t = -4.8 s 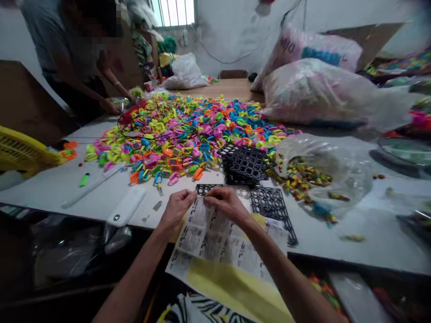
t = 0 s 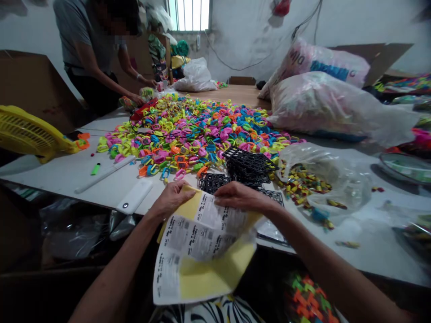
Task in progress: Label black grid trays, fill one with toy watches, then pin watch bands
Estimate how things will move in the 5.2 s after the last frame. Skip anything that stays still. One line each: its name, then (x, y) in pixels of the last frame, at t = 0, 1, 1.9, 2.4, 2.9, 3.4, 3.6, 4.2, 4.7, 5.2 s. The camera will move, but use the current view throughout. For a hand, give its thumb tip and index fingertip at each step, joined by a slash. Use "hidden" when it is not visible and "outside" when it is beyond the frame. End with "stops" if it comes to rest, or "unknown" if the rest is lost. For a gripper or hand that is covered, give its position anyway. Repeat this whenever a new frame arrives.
yellow-backed label sheet: (202, 247) (209, 253) (211, 255) (213, 253) (214, 256) (215, 256) (215, 257) (216, 255) (216, 260) (208, 262)
white printed label: (210, 212) (205, 227) (205, 226) (205, 227) (206, 228) (204, 227) (203, 229) (211, 229) (215, 245) (256, 246)
left hand: (197, 193)/(193, 194) (201, 197)/(194, 203) (201, 202)/(197, 210) (203, 202)/(197, 209) (203, 205)/(199, 210) (203, 207)/(200, 212) (203, 209)/(200, 214) (208, 213)/(201, 220) (211, 219)/(204, 224) (199, 224)/(194, 229)
right hand: (215, 203)/(211, 206) (208, 209)/(203, 211) (207, 209)/(200, 208) (206, 216)/(200, 207) (208, 213)/(201, 205) (208, 214)/(200, 208) (209, 215)/(201, 215) (213, 221)/(207, 218) (224, 237)/(216, 238) (258, 231)/(259, 231)

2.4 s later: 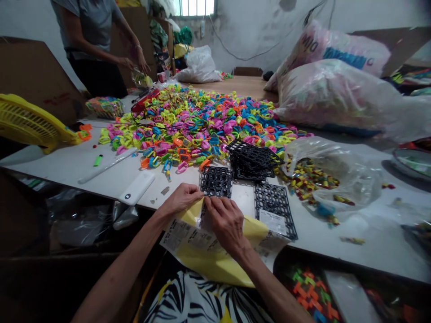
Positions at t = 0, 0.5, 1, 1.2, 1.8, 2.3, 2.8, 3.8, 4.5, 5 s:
yellow-backed label sheet: (215, 244) (217, 246) (218, 247) (218, 248) (218, 246) (218, 250) (210, 252) (213, 253) (211, 254) (207, 253)
white printed label: (207, 218) (208, 220) (207, 219) (205, 220) (213, 221) (218, 236) (260, 238) (213, 199) (214, 201) (206, 195)
left hand: (206, 194)/(200, 201) (206, 196)/(202, 202) (206, 198)/(203, 203) (206, 200)/(203, 205) (210, 205)/(203, 212) (214, 211)/(207, 216) (202, 215)/(197, 220) (202, 220)/(206, 199) (202, 218)/(217, 201) (200, 210)/(215, 196)
right hand: (209, 207)/(203, 198) (211, 205)/(203, 197) (211, 206)/(203, 200) (212, 207)/(204, 207) (216, 213)/(209, 209) (227, 229)/(219, 229) (262, 224)/(264, 223) (220, 195)/(222, 196) (220, 195)/(223, 180) (220, 191)/(220, 182)

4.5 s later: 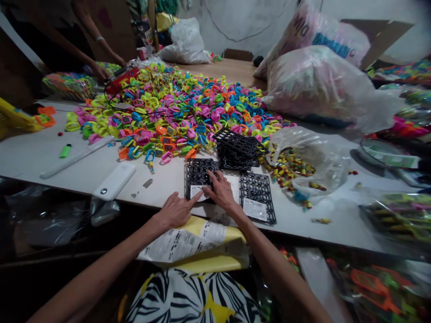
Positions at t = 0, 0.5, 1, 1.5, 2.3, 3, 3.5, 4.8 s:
yellow-backed label sheet: (195, 244) (191, 244) (201, 235) (192, 236) (187, 226) (185, 230) (187, 232) (190, 232)
white printed label: (199, 192) (191, 187) (192, 183) (192, 183) hidden hidden hidden hidden
white printed label: hidden (211, 228) (212, 231) (206, 221) (192, 204) (195, 220) (196, 221) (202, 223)
black grid tray: (237, 147) (237, 147) (234, 142) (235, 145) (199, 170) stops
left hand: (187, 210)/(202, 192) (185, 202)/(200, 187) (191, 200)/(193, 194) (177, 202)/(173, 202) (168, 183)/(165, 173) (187, 204)/(185, 204) (184, 206)/(186, 211) (191, 203)/(189, 212)
right hand: (205, 186)/(209, 171) (205, 182)/(206, 172) (234, 148)/(238, 143) (239, 148)/(240, 148) (193, 197)/(194, 198) (196, 212)/(193, 210) (195, 214)/(195, 210) (198, 207)/(197, 212)

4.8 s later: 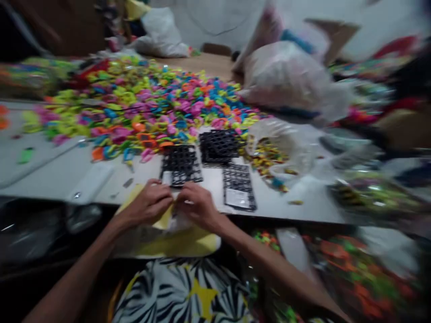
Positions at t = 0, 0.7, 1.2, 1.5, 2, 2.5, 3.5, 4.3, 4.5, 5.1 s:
yellow-backed label sheet: (167, 230) (149, 238) (164, 228) (167, 230) (168, 232) (171, 232) (165, 234) (158, 237) (157, 237) (165, 239)
white printed label: (180, 218) (169, 219) (180, 217) (184, 217) (182, 219) (185, 214) (178, 217) (168, 213) (170, 214) (177, 216)
right hand: (175, 203)/(174, 208) (178, 206)/(176, 204) (181, 210)/(182, 207) (188, 212)/(190, 207) (185, 212)/(187, 208) (192, 207)/(196, 208) (188, 214)/(178, 214) (181, 215)/(175, 203) (166, 218)/(158, 209) (180, 207)/(173, 213)

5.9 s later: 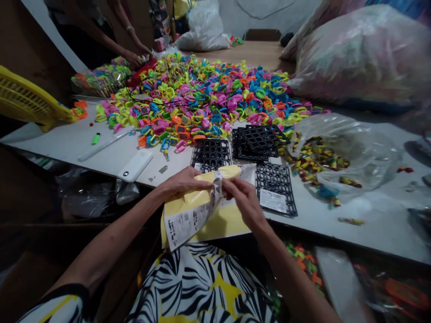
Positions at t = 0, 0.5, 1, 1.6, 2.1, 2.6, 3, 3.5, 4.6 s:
yellow-backed label sheet: (207, 206) (213, 208) (217, 208) (216, 212) (204, 212) (206, 217) (209, 206) (242, 226) (222, 213)
white printed label: (218, 187) (219, 183) (222, 182) (221, 184) (220, 178) (225, 176) (233, 169) (242, 156) (208, 168)
left hand: (214, 186)/(208, 190) (212, 182)/(209, 188) (212, 191)/(216, 188) (212, 192)/(214, 190) (207, 177)/(211, 179) (211, 186)/(207, 191) (213, 183)/(206, 180) (232, 235)/(229, 239) (204, 165)/(202, 156)
right hand: (224, 178)/(223, 184) (211, 195)/(218, 196) (220, 191)/(215, 194) (219, 188)/(220, 195) (224, 179)/(223, 179) (228, 177)/(232, 181) (237, 167)/(242, 168) (247, 155)/(247, 154) (225, 168)/(223, 167)

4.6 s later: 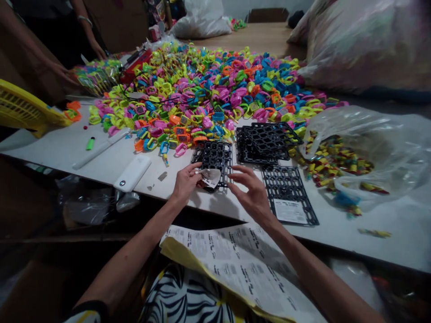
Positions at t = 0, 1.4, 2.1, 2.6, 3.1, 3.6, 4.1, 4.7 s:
white printed label: (210, 177) (218, 173) (219, 171) (220, 172) (218, 173) (216, 175) (215, 171) (215, 175)
left hand: (205, 175)/(204, 164) (204, 167)/(204, 172) (211, 171)/(208, 173) (206, 170)/(205, 175) (211, 177)/(207, 175) (206, 173)/(203, 165) (204, 174)/(200, 167) (206, 177)/(214, 168)
right hand: (230, 179)/(228, 177) (224, 168)/(229, 177) (225, 166)/(230, 175) (224, 168)/(229, 177) (222, 169)/(227, 177) (220, 173)/(224, 180) (221, 165)/(225, 174) (216, 170)/(220, 178)

